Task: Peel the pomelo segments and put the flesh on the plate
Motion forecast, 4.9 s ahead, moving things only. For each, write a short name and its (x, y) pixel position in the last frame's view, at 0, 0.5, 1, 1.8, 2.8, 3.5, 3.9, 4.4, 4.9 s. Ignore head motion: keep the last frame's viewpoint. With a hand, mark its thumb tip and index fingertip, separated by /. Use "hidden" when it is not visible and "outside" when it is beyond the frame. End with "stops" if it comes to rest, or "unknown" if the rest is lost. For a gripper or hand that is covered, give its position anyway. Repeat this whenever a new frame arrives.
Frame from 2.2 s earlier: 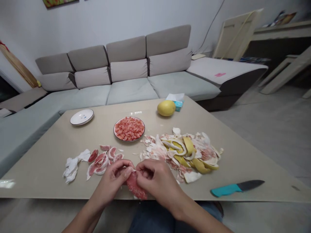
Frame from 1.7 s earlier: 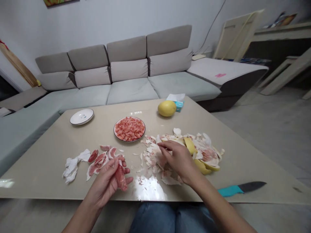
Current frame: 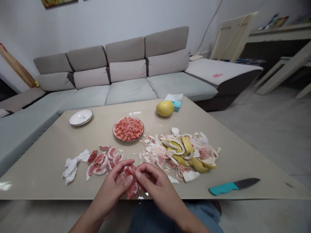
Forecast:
pink pomelo segment: (131, 183) (127, 182) (125, 184) (118, 180) (112, 193) (94, 215) (84, 226) (77, 216) (82, 199)
white strip of pomelo membrane: hidden hidden hidden hidden hidden (115, 206) (97, 223) outside (154, 159)
left hand: (132, 173)/(133, 162) (130, 173)/(129, 166) (127, 175)/(128, 170) (121, 171)/(125, 163) (118, 191)/(122, 200) (108, 221)/(111, 206) (80, 230)/(93, 217) (71, 209)/(83, 200) (79, 186)/(93, 180)
right hand: (135, 170)/(136, 178) (133, 169)/(132, 176) (138, 167)/(141, 175) (171, 150)/(165, 148) (122, 192)/(120, 192) (115, 199)/(119, 205) (93, 219)/(106, 224) outside/(109, 230) (155, 159)/(157, 165)

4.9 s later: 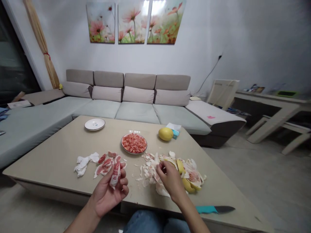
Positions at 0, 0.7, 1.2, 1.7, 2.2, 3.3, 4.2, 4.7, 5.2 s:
pink pomelo segment: (115, 175) (132, 172) (143, 156) (142, 155) (151, 164) (133, 162) (127, 161) (126, 162) (124, 163)
left hand: (115, 166)/(121, 166) (134, 176)/(134, 161) (135, 170)/(137, 152) (145, 160)/(143, 154) (156, 167)/(155, 166) (138, 166)/(140, 158) (130, 163)/(129, 157) stops
right hand: (159, 166)/(160, 171) (139, 173)/(139, 171) (151, 156)/(149, 156) (147, 159)/(152, 149) (170, 159)/(166, 154) (174, 167)/(169, 168) (149, 165)/(146, 163) (132, 166)/(132, 169) (129, 165)/(130, 171)

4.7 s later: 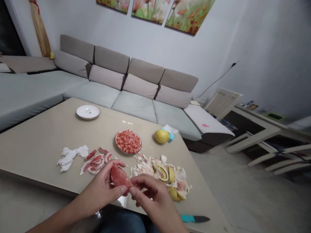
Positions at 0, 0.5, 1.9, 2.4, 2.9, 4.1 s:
pink pomelo segment: (121, 179) (119, 179) (119, 167) (117, 178) (118, 180) (115, 180)
left hand: (127, 185)/(125, 167) (127, 186)/(124, 169) (123, 167)/(121, 164) (124, 183)/(120, 173) (125, 187)/(122, 176) (122, 184)/(117, 176)
right hand: (128, 187)/(126, 187) (125, 186)/(124, 188) (128, 165)/(125, 167) (124, 182)/(125, 182) (123, 184)/(128, 186) (130, 178)/(126, 175)

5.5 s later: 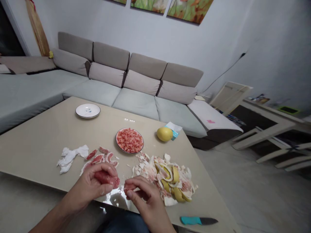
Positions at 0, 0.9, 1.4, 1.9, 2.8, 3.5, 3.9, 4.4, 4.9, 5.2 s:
pink pomelo segment: (107, 179) hidden hidden hidden (115, 191) (113, 194) (112, 187) (109, 194) (110, 189) (110, 187)
small piece of pomelo flesh: (128, 188) (130, 189) (130, 191) (134, 194) (132, 180) (131, 183) (131, 185) (131, 191) (133, 187) (133, 185)
left hand: (112, 185)/(111, 176) (118, 191)/(129, 190) (120, 191)/(127, 194) (117, 173)/(119, 176) (131, 182)/(130, 174) (128, 182)/(126, 181) (130, 187)/(129, 182) (129, 194)/(131, 192) (131, 188)/(130, 182) (130, 185)/(130, 179)
right hand: (127, 191)/(124, 185) (131, 194)/(128, 184) (131, 195)/(126, 188) (133, 195)/(130, 189) (133, 186)/(131, 171) (133, 192)/(133, 179) (132, 195)/(129, 181) (130, 196)/(131, 193) (139, 189)/(138, 181) (138, 183)/(135, 179)

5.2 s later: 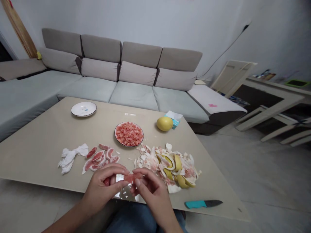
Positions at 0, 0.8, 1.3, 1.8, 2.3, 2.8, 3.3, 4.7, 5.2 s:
pink pomelo segment: (107, 184) (111, 182) (112, 193) (110, 196) (111, 196) (110, 184) (110, 192) (104, 192) (103, 194)
small piece of pomelo flesh: (131, 179) (132, 176) (132, 177) (129, 176) (128, 176) (127, 175) (126, 176) (122, 175) (118, 176)
left hand: (128, 180)/(128, 174) (130, 174)/(127, 171) (130, 174)/(128, 175) (127, 173)/(126, 174) (128, 174)/(128, 173) (128, 175)/(127, 173) (128, 175)/(127, 174) (122, 172)/(122, 174) (114, 176)/(117, 174)
right hand: (135, 178)/(133, 173) (131, 183)/(135, 168) (132, 178)/(131, 177) (131, 181)/(132, 180) (135, 178)/(134, 177) (133, 176)/(131, 174) (138, 185)/(130, 167) (135, 165)/(132, 168) (131, 169)/(129, 171)

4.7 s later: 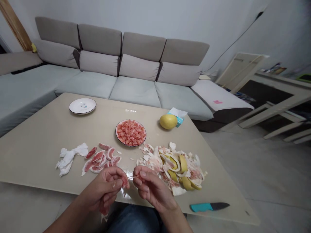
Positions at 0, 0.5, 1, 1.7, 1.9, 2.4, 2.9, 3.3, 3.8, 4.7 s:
pink pomelo segment: (104, 203) (103, 206) (107, 200) (107, 195) (107, 195) (110, 211) (107, 198) (111, 200) (110, 225) (108, 209)
small piece of pomelo flesh: (125, 183) (120, 185) (123, 179) (127, 186) (128, 186) (128, 185) (128, 190) (131, 194) (131, 195) (122, 172)
left hand: (124, 179)/(125, 181) (116, 185)/(119, 181) (123, 179)/(122, 178) (126, 186)/(124, 184) (127, 186)/(125, 184) (129, 185)/(126, 185) (128, 189)/(126, 189) (131, 195)/(126, 192) (127, 195)/(127, 192) (121, 174)/(126, 177)
right hand: (140, 172)/(136, 174) (135, 177)/(132, 179) (134, 181)/(133, 182) (136, 189)/(131, 186) (139, 190)/(132, 191) (140, 191)/(137, 195) (140, 194)/(133, 193) (142, 195)/(138, 203) (141, 195)/(139, 198) (138, 191)/(137, 192)

